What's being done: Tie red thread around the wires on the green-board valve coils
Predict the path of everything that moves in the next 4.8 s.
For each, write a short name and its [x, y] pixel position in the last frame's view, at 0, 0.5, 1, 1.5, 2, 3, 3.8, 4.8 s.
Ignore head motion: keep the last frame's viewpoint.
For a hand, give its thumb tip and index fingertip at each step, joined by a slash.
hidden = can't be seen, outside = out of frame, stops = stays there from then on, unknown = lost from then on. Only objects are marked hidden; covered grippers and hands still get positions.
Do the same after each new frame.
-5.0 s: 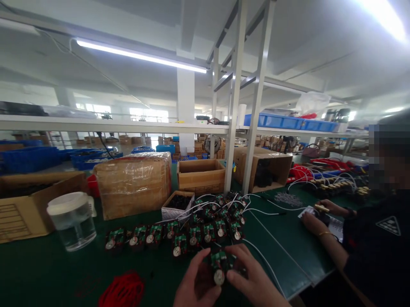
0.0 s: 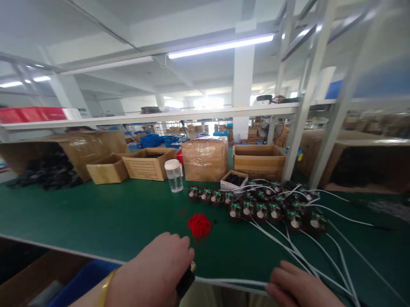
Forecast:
green-board valve coil with white cable: [187, 275] [208, 254] [222, 241] [233, 242] stops
red thread loop: hidden hidden hidden hidden hidden hidden [223, 232] [234, 237]
left hand: [176, 283]/[186, 272] [226, 239]/[237, 236] [217, 254]/[225, 228] [233, 252]/[232, 229] [234, 255]/[224, 227] [198, 226]/[203, 227] [222, 233]/[221, 236] [229, 237]/[231, 240]
right hand: [266, 286]/[273, 302] [260, 226]/[257, 226] [255, 235]/[251, 234] [257, 231]/[252, 231] [258, 236]/[252, 227] [258, 233]/[252, 222] [231, 237]/[227, 231] [238, 243]/[238, 243]

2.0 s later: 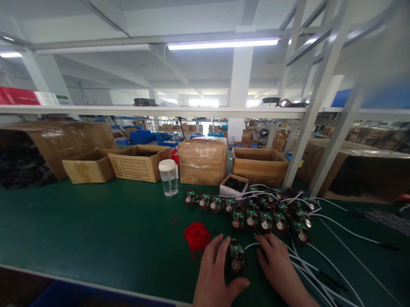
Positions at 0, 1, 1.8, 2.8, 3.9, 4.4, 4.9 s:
red thread loop: hidden hidden [232, 251] [242, 256] [238, 246] [239, 243] [238, 240]
left hand: [238, 275]/[227, 241] [196, 239]/[202, 241] [231, 254]/[228, 257] [237, 257]/[239, 260] [232, 243]/[236, 250] [233, 242]/[238, 248] [231, 243]/[236, 245]
right hand: [263, 250]/[255, 239] [264, 247]/[257, 234] [241, 258]/[236, 251] [247, 263]/[247, 263] [244, 250]/[244, 252] [246, 248]/[244, 245] [245, 244]/[243, 242]

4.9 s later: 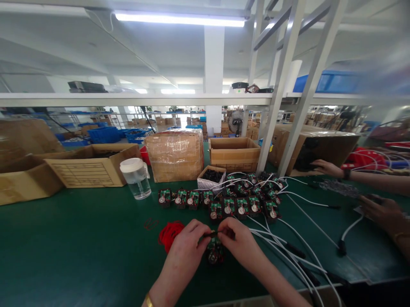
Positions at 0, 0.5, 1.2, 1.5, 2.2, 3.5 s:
left hand: [207, 239]/[212, 239] [205, 236]/[210, 239] [204, 238]/[206, 239] [204, 239]/[206, 239] [204, 238]/[206, 238] [203, 247]/[205, 237]

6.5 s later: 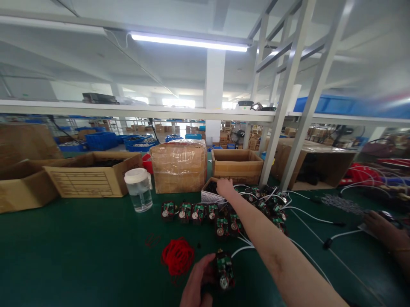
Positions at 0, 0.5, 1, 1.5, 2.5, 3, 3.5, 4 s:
small black plastic piece: hidden [236, 233] [244, 262] [239, 268] [242, 266] [238, 271] [234, 272] [228, 268]
left hand: [204, 304]/[213, 258] [206, 302]/[213, 259] [206, 302]/[212, 258] [205, 303]/[213, 258] [205, 305]/[214, 258] [205, 304]/[215, 259] [205, 305]/[215, 258] [221, 293]/[219, 251]
right hand: [214, 187]/[216, 183] [235, 233]/[232, 224] [250, 266]/[245, 255] [240, 266]/[240, 266] [244, 262]/[243, 265] [240, 273]/[240, 264] [238, 276]/[236, 271] [231, 274]/[230, 271]

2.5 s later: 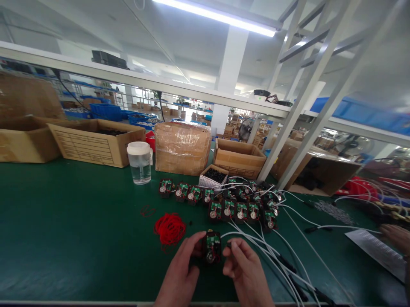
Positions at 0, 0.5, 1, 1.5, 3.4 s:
green-board valve coil with white cable: [212, 246] [212, 246] [212, 246] [211, 247] [246, 245]
small black plastic piece: [229, 246] [225, 250] [220, 250] [215, 246] hidden
left hand: [188, 273]/[203, 236] [189, 272]/[204, 236] [189, 273]/[204, 236] [205, 265]/[209, 230] [234, 252]/[251, 230]
right hand: [232, 243]/[229, 246] [226, 251]/[227, 245] [224, 254]/[222, 250] [217, 251]/[216, 249] [255, 242]/[249, 233]

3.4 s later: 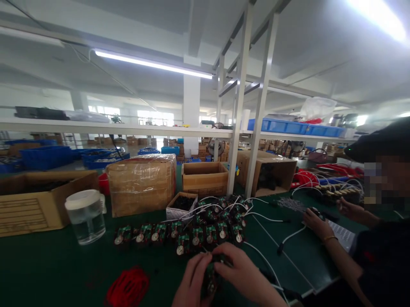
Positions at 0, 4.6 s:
green-board valve coil with white cable: [211, 275] [253, 231]
left hand: [204, 288]/[216, 255] outside

